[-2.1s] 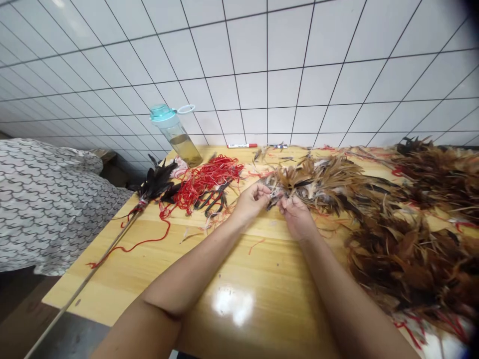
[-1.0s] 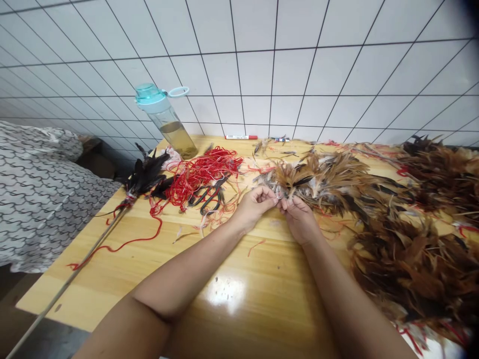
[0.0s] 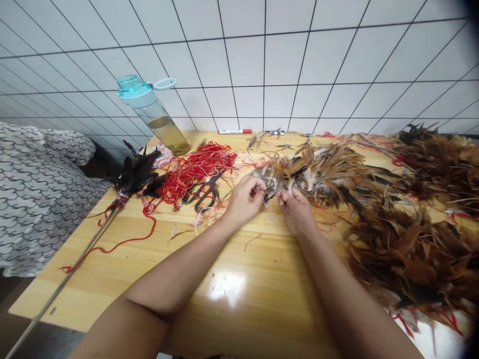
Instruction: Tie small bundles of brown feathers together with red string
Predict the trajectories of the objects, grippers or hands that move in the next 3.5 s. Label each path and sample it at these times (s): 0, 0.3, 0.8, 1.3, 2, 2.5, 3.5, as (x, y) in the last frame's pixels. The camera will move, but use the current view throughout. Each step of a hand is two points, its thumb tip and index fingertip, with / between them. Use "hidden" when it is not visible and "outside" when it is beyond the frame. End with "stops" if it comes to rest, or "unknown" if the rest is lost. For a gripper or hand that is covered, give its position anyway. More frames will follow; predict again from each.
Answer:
left hand: (260, 194)/(264, 192) (264, 207)/(271, 204) (272, 195)/(268, 196) stops

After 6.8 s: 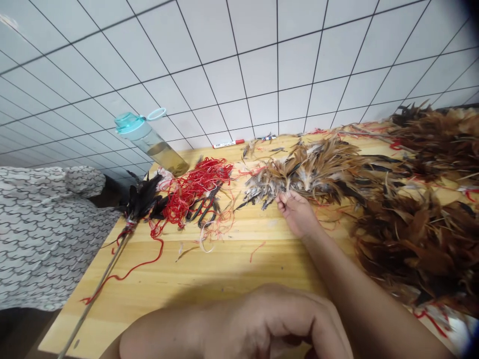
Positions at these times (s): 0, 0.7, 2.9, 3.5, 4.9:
small bundle of brown feathers: (284, 181) (285, 184) (268, 184) (260, 189) (249, 215)

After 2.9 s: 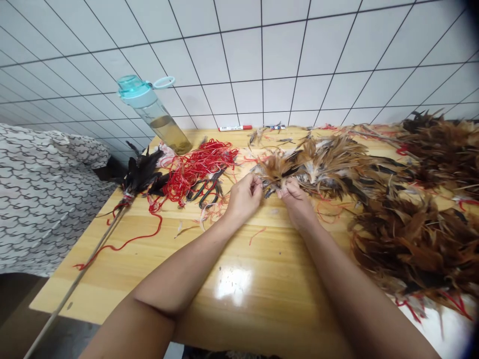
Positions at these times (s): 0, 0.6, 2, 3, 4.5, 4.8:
small bundle of brown feathers: (275, 173) (267, 177) (253, 200) (263, 188) (276, 177) (277, 176)
left hand: (260, 186)/(261, 187) (264, 192)/(267, 189) (264, 192)/(261, 195) (261, 191)/(260, 196) (272, 192)/(273, 190) (272, 195)/(276, 192)

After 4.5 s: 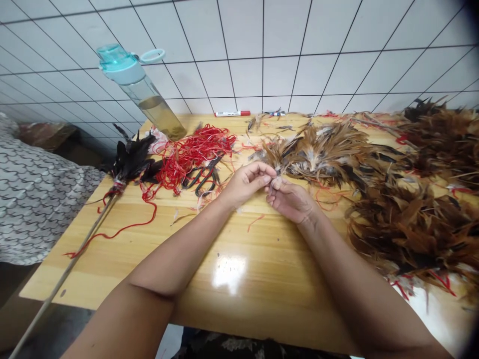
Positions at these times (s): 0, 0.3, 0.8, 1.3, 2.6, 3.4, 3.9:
right hand: (270, 183)/(276, 183) (271, 183)/(275, 181) (267, 181)/(273, 183) (268, 178)/(273, 184) (268, 178)/(274, 183) (266, 182)/(270, 192) (262, 186)/(265, 190)

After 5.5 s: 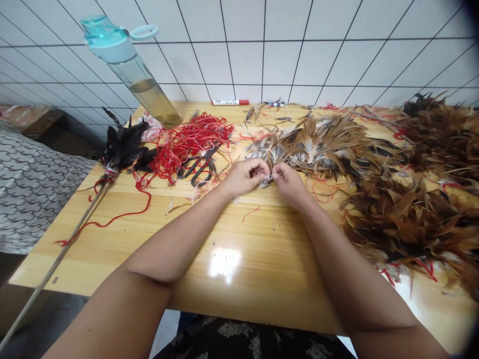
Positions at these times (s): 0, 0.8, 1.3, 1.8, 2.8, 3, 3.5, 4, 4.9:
small bundle of brown feathers: (269, 165) (270, 165) (274, 166) (273, 165) (268, 183) (269, 184) (282, 205) (288, 209) (289, 208)
left hand: (267, 178)/(267, 176) (269, 174)/(267, 173) (270, 173)/(263, 170) (268, 172)/(262, 170) (268, 166)/(261, 166) (268, 168)/(262, 166) (284, 202)/(280, 198) (282, 224)/(275, 216) (278, 215)/(274, 210)
right hand: (273, 175)/(273, 177) (273, 172)/(267, 174) (279, 170)/(272, 172) (280, 168)/(273, 170) (275, 175)/(269, 179) (277, 175)/(271, 179) (291, 194)/(285, 194) (294, 222)/(291, 223) (301, 220)/(295, 222)

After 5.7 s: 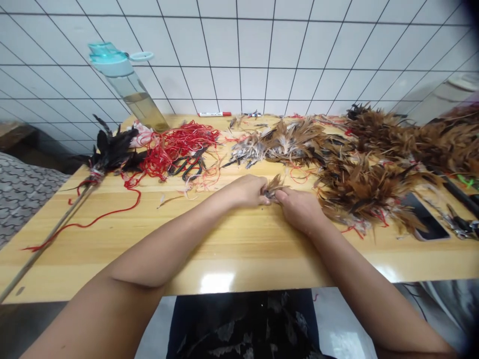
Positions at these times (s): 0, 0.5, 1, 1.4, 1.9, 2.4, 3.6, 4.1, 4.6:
small bundle of brown feathers: (272, 186) (269, 164) (286, 167) (284, 169) (274, 168) (285, 167) (357, 208) stops
black smartphone: (424, 217) (424, 217) (424, 217) (424, 217) (424, 217) (424, 217) (424, 217) (416, 208) hidden
left hand: (269, 202)/(263, 195) (279, 181)/(271, 181) (280, 188)/(277, 184) (284, 185)/(281, 183) (280, 177)/(274, 181) (279, 182)/(277, 178) (277, 190)/(276, 186) stops
right hand: (280, 200)/(277, 200) (279, 191)/(277, 188) (284, 183)/(286, 192) (284, 183)/(286, 193) (282, 185)/(280, 191) (284, 186)/(288, 192) (362, 226)/(366, 232) (394, 204)/(422, 185) unknown

